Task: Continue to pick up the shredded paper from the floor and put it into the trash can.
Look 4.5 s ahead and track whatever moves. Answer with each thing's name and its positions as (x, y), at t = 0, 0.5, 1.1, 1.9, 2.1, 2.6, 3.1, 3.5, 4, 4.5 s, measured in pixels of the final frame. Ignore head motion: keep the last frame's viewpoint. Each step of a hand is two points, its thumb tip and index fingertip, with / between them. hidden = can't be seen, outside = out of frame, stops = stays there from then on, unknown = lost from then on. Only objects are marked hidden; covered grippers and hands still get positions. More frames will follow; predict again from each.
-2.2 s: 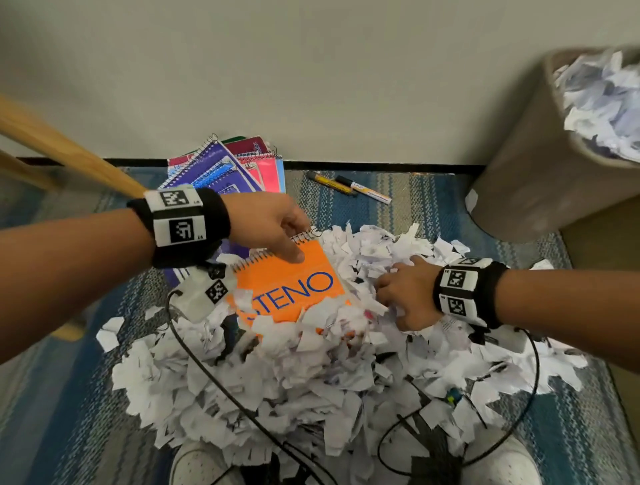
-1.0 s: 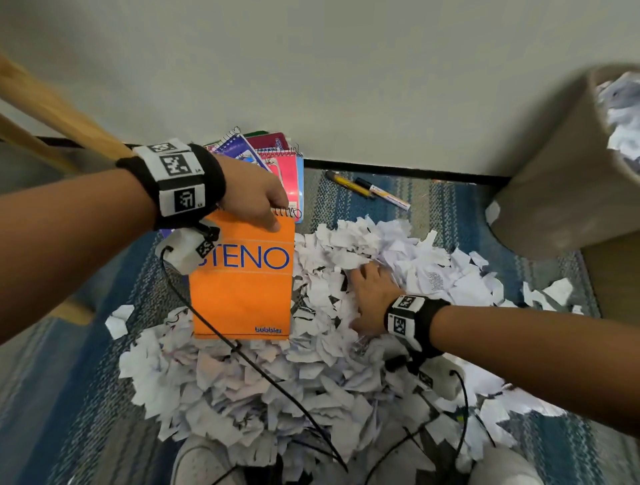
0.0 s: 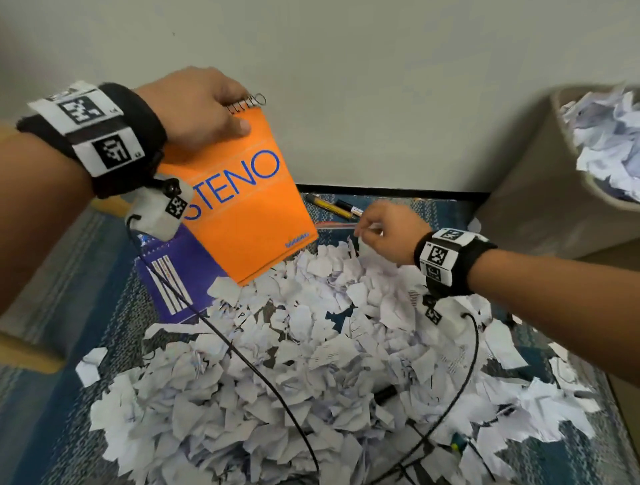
orange STENO notepad: (240, 192) (291, 141) (309, 174) (301, 172) stops
thin clear pen with red ends: (342, 226) (374, 207) stops
pile of shredded white paper: (320, 375) (320, 375) (320, 375) (331, 375) (333, 376) (336, 385) (341, 381) (347, 377) (355, 377) (369, 370)
left hand: (251, 120)/(257, 119) (299, 93)/(305, 72) (294, 168)/(326, 126) (296, 347)/(329, 336) (288, 334)/(318, 324) (331, 431)/(374, 382) (342, 395)/(381, 395) (338, 399)/(381, 369) (350, 348)/(354, 326) (381, 325)/(375, 326)
right hand: (362, 230)/(357, 237) (375, 253)/(368, 236) (364, 292)/(354, 271) (402, 354)/(369, 326) (400, 340)/(385, 318) (427, 355)/(416, 311) (466, 380)/(442, 334) (462, 384)/(436, 350) (479, 355)/(471, 330) (472, 350)/(461, 335)

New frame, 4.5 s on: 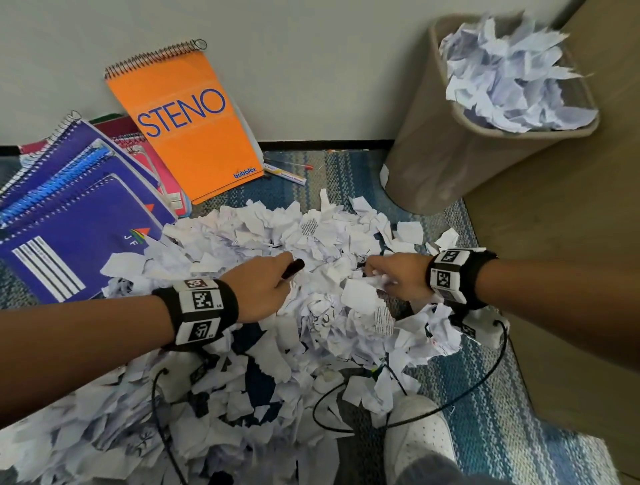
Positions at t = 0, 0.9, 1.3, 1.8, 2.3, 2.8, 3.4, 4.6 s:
white marker with black cap: (291, 270) (285, 218) (290, 151) (323, 157) stops
white pen with black tip: (366, 266) (338, 208) (317, 164) (306, 170) stops
pile of shredded white paper: (265, 330) (265, 330) (265, 330) (285, 291) (231, 329) (195, 348) (209, 357) (197, 338)
left hand: (291, 278)/(284, 280) (282, 239)/(281, 215) (302, 157)/(284, 126) (260, 240)/(257, 220) (186, 232)/(188, 242) (43, 324)/outside (115, 323)/(106, 305) (205, 251)/(198, 220)
right hand: (383, 289)/(373, 277) (339, 222)/(336, 216) (320, 171)/(322, 145) (337, 234)/(353, 215) (339, 244)/(350, 217) (295, 273)/(320, 244) (271, 270)/(280, 227) (238, 289)/(228, 246)

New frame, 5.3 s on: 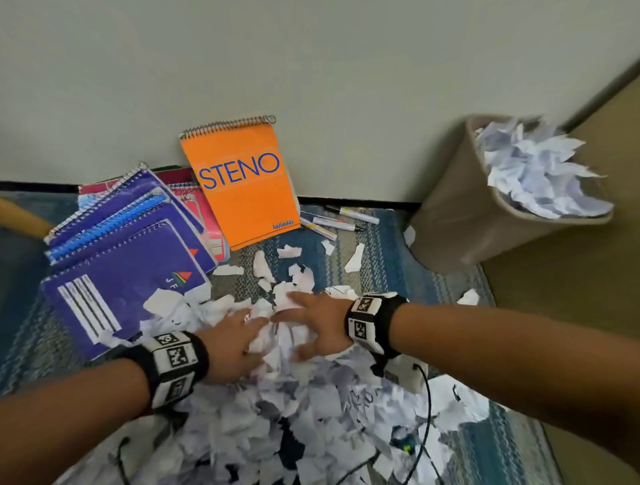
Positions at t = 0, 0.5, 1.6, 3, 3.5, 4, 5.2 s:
pile of shredded white paper: (290, 395) (282, 417) (282, 417) (282, 417) (282, 417) (292, 431) (287, 434)
left hand: (264, 356)/(270, 310) (246, 299)/(246, 293) (199, 318)/(190, 315) (175, 348)/(163, 331) unknown
right hand: (293, 355)/(274, 313) (412, 324)/(429, 298) (430, 327)/(453, 309) (483, 400)/(497, 391) unknown

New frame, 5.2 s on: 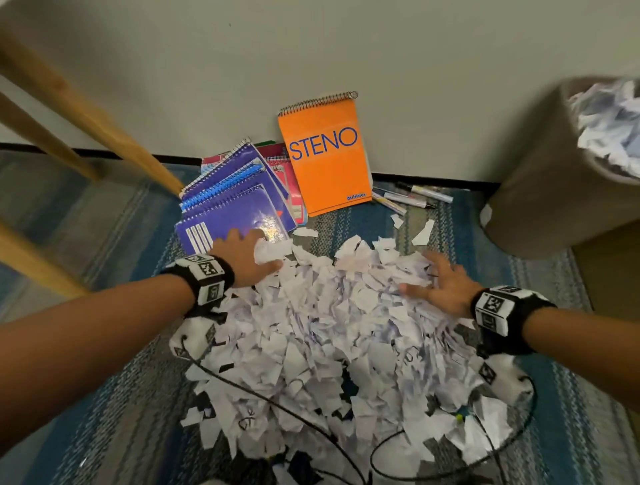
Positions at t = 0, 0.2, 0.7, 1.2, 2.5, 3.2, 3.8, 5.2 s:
pile of shredded white paper: (345, 350) (344, 359) (341, 364) (431, 267) stops
bunch of shredded white paper: hidden (344, 295) (344, 287) (376, 224) (605, 140) outside (633, 129) (636, 131)
left hand: (284, 265)/(263, 235) (329, 327)/(317, 274) (310, 295)/(318, 277) (320, 222)/(321, 228) (575, 170)/(605, 132) outside (638, 65)/outside outside
right hand: (396, 286)/(422, 252) (367, 336)/(379, 267) (373, 312)/(368, 288) (427, 225)/(420, 223) (599, 173)/(615, 141) (633, 157)/outside (637, 132)/outside outside

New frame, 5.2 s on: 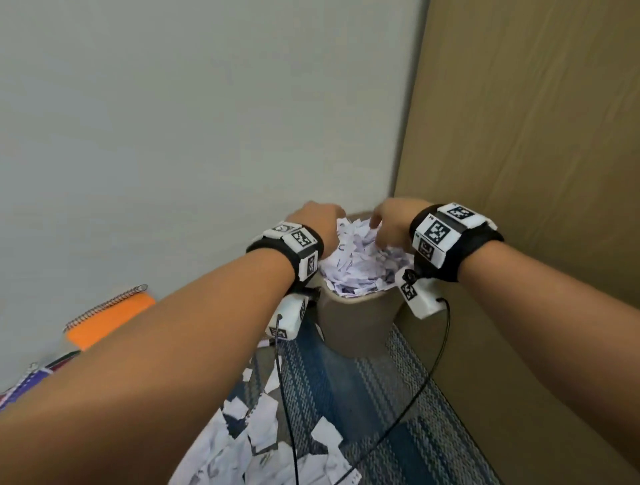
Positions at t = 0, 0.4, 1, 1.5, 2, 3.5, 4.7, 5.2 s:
pile of shredded white paper: (255, 455) (255, 455) outside outside outside outside (303, 461) (303, 461)
bunch of shredded white paper: hidden hidden hidden outside outside outside (341, 198) (362, 249)
left hand: (334, 228)/(344, 217) (221, 307)/(227, 310) outside/(201, 436) outside outside/(149, 482) outside (309, 198)/(303, 186) (373, 282)/(358, 242)
right hand: (378, 240)/(377, 230) (263, 274)/(268, 275) (224, 443)/(246, 384) outside outside outside (376, 205)/(389, 186) (361, 284)/(361, 252)

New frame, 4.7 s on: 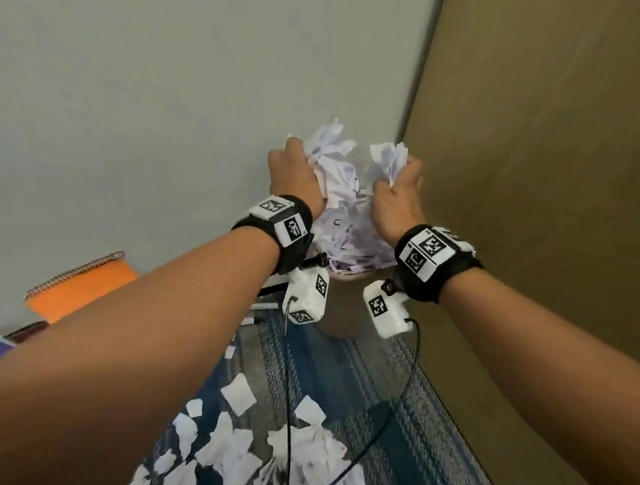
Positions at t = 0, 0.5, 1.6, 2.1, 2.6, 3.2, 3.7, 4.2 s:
pile of shredded white paper: (265, 455) (265, 455) (265, 455) (265, 455) (265, 455) (265, 455) (265, 455) outside
bunch of shredded white paper: (345, 170) (358, 227) (350, 237) (347, 242) (347, 245) (360, 239) stops
left hand: (312, 166)/(306, 154) (368, 261)/(354, 221) (358, 278)/(351, 257) (337, 288)/(344, 260) (341, 285)/(348, 260) (328, 198)/(327, 203) (142, 371)/(147, 381) (88, 455)/(101, 429)
right hand: (382, 180)/(395, 161) (356, 262)/(356, 231) (375, 254)/(354, 223) (380, 271)/(379, 263) (369, 268)/(364, 271) (377, 218)/(377, 218) (211, 333)/(221, 332) (225, 414)/(233, 360)

